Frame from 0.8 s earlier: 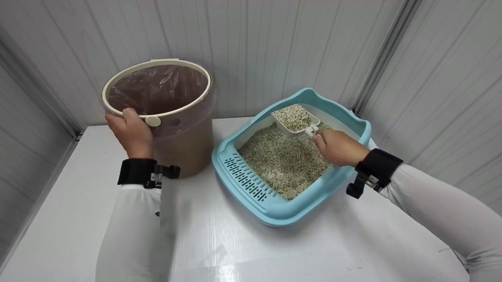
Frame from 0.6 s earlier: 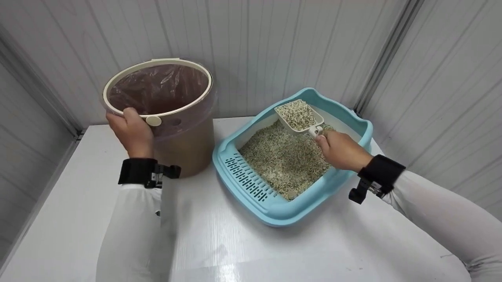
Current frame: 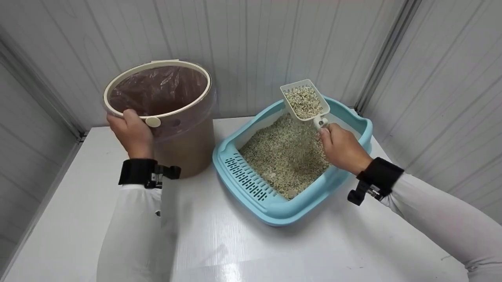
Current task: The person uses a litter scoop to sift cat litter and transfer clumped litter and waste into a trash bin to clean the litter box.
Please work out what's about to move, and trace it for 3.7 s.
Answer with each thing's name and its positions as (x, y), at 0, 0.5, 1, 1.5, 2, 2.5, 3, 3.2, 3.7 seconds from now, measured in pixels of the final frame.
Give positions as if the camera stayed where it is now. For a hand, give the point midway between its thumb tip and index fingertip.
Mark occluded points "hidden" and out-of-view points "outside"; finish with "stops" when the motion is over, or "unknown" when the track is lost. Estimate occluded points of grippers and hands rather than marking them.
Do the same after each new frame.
white slotted litter scoop: (308, 105) (309, 102) (303, 113) (299, 116) (295, 117) (299, 115) (296, 111) (293, 107) hidden

